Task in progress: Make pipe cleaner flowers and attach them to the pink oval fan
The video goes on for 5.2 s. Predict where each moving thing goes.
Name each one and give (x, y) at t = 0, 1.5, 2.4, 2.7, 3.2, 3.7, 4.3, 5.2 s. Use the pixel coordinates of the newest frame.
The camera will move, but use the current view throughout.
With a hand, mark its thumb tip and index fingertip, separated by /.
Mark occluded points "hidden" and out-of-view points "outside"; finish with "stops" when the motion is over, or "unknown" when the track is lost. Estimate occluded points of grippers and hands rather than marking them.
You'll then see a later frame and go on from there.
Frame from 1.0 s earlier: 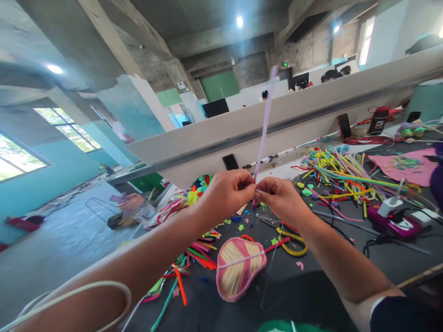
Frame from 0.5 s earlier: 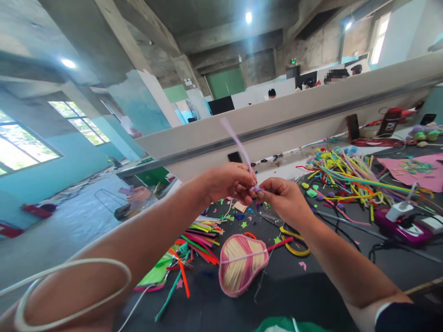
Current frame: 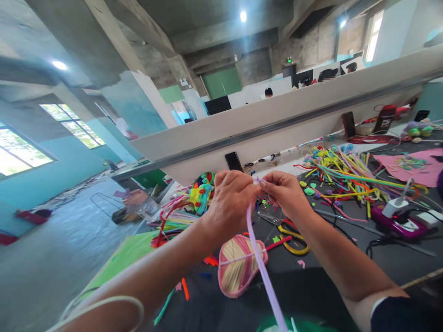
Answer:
lilac pipe cleaner: (255, 244) (235, 234) (241, 229) (250, 232) (249, 234) (244, 237) (254, 242) (251, 241)
thin white wire: hidden (292, 277) (293, 257) (303, 267) (318, 279) (303, 282) hidden hidden
left hand: (258, 192)/(259, 191) (255, 179)/(253, 178) (256, 175)/(253, 178) (258, 176)/(256, 179) (253, 178)/(254, 183) (251, 176)/(252, 184) (256, 180)/(257, 185) (253, 183)/(254, 184)
right hand: (258, 182)/(261, 187) (254, 186)/(257, 188) (253, 184)/(255, 182) (255, 180)/(259, 176) (255, 183)/(259, 178) stops

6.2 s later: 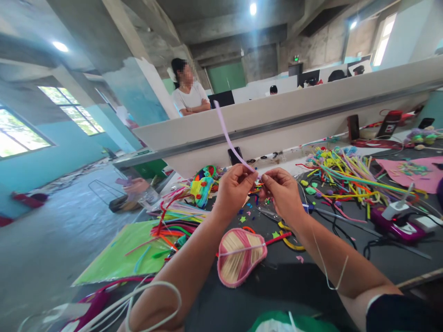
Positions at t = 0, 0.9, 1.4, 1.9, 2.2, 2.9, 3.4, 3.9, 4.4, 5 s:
lilac pipe cleaner: (230, 145) (238, 241) (249, 245) (291, 214) (294, 168) (299, 194) (279, 190) (271, 178) (268, 183) (279, 166)
thin white wire: (320, 254) (327, 272) hidden hidden hidden hidden hidden (254, 217) hidden hidden
left hand: (258, 175)/(257, 177) (250, 181)/(251, 178) (260, 179)/(254, 186) (256, 175)/(251, 182) (252, 180)/(248, 186) (254, 186)/(250, 193) (253, 194)/(247, 200) (251, 183)/(245, 187) (268, 180)/(264, 185) (265, 180)/(259, 187)
right hand: (263, 177)/(265, 177) (261, 180)/(262, 180) (259, 180)/(262, 181) (252, 186)/(254, 184) (256, 182)/(254, 184) (256, 187)/(256, 187) (252, 184)/(251, 192) (295, 159)/(296, 153) (267, 184)/(268, 186) (262, 182)/(267, 185)

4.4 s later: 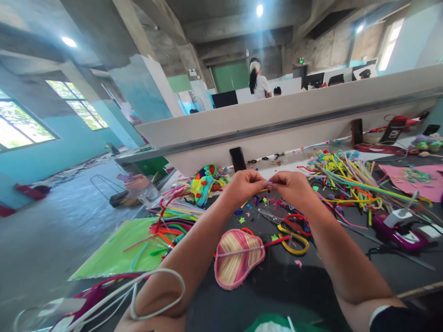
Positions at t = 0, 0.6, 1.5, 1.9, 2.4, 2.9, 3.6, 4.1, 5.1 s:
lilac pipe cleaner: (269, 185) (281, 169) (267, 182) (253, 189) (258, 200) (265, 192) (259, 195) (261, 195) (264, 191)
thin white wire: hidden hidden hidden (283, 246) (293, 239) (292, 248) (294, 253) (294, 254) (279, 254)
left hand: (270, 183)/(265, 187) (266, 182)/(260, 190) (263, 193)/(262, 194) (269, 204)/(270, 188) (263, 185)/(265, 183) (271, 184)/(272, 186) stops
right hand: (268, 186)/(269, 189) (263, 185)/(268, 187) (268, 182)/(271, 187) (267, 181)/(270, 186) (269, 183)/(270, 189) (271, 182)/(274, 189) (270, 182)/(268, 178) (272, 179)/(269, 177) (270, 179)/(273, 185)

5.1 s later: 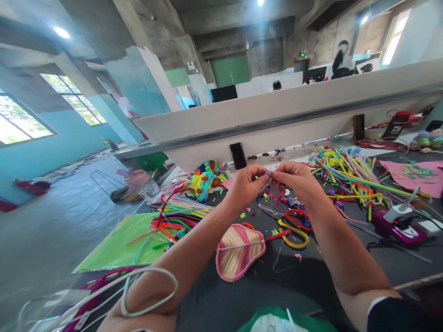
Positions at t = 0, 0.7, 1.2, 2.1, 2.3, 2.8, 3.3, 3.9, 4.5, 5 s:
lilac pipe cleaner: (265, 185) (257, 201) (239, 208) (255, 223) (282, 200) (270, 212) (248, 212) (259, 211) (267, 208) (274, 214)
thin white wire: (280, 247) (298, 242) (286, 248) (278, 267) (282, 251) (281, 247) (283, 251) (266, 250) (284, 249) (264, 245)
left hand: (272, 176)/(271, 176) (254, 179)/(267, 178) (273, 176)/(269, 180) (262, 184)/(261, 187) (259, 182)/(256, 185) (259, 186)/(258, 187) (256, 183)/(253, 188) (260, 189)/(260, 189) (260, 186)/(256, 192) (251, 183)/(249, 188)
right hand: (271, 173)/(275, 180) (274, 176)/(276, 180) (277, 171)/(274, 180) (262, 191)/(264, 192) (260, 184)/(265, 186) (260, 189)/(262, 190) (250, 192)/(257, 191) (262, 199)/(255, 196) (259, 193)/(265, 190) (264, 187)/(258, 190)

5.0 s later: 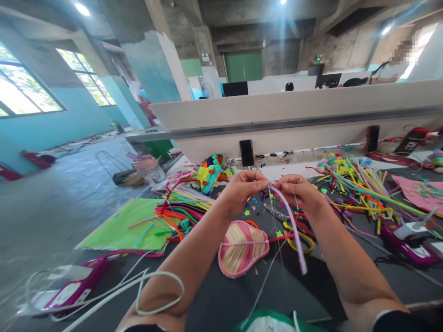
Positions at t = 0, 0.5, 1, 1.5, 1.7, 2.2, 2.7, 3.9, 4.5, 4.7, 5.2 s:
lilac pipe cleaner: (291, 217) (269, 218) (260, 201) (273, 207) (271, 207) (277, 195) (294, 225) (266, 191) (243, 217) (256, 225) (272, 218)
thin white wire: (278, 247) (294, 236) (291, 251) (280, 247) (277, 247) (283, 243) (280, 242) (269, 260) (271, 253) (271, 254) (284, 247)
right hand: (281, 187)/(274, 189) (274, 193)/(275, 196) (267, 188)/(270, 194) (273, 200)/(269, 202) (272, 194)/(272, 196) (275, 188)/(273, 196) (272, 194)/(270, 199) (265, 191)/(270, 199) (263, 195)/(262, 194) (263, 195)/(263, 195) (269, 198)/(266, 199)

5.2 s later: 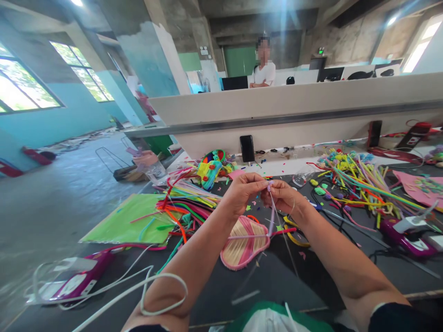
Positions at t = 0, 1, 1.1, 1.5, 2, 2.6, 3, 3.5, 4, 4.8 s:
lilac pipe cleaner: (273, 212) (270, 177) (270, 178) (268, 173) (267, 176) (286, 189) (289, 189) (284, 176) (277, 194) (276, 200)
thin white wire: (285, 240) (281, 230) (282, 236) (280, 227) (279, 230) (291, 220) (279, 218) (282, 197) (266, 199) (234, 192)
left hand: (271, 182)/(265, 188) (269, 174)/(266, 178) (269, 174)/(267, 178) (258, 168)/(259, 164) (266, 174)/(268, 172) (265, 164)/(262, 158) (285, 172)/(283, 164) (279, 169)/(278, 163) (278, 173)/(278, 172) (276, 180)/(282, 174)
right hand: (270, 192)/(267, 193) (266, 182)/(271, 187) (266, 181)/(273, 187) (269, 178)/(272, 180) (267, 178)/(270, 181) (286, 166)/(287, 170) (288, 162)/(289, 165) (279, 168)/(280, 169) (290, 161)/(285, 169) (278, 173)/(284, 178)

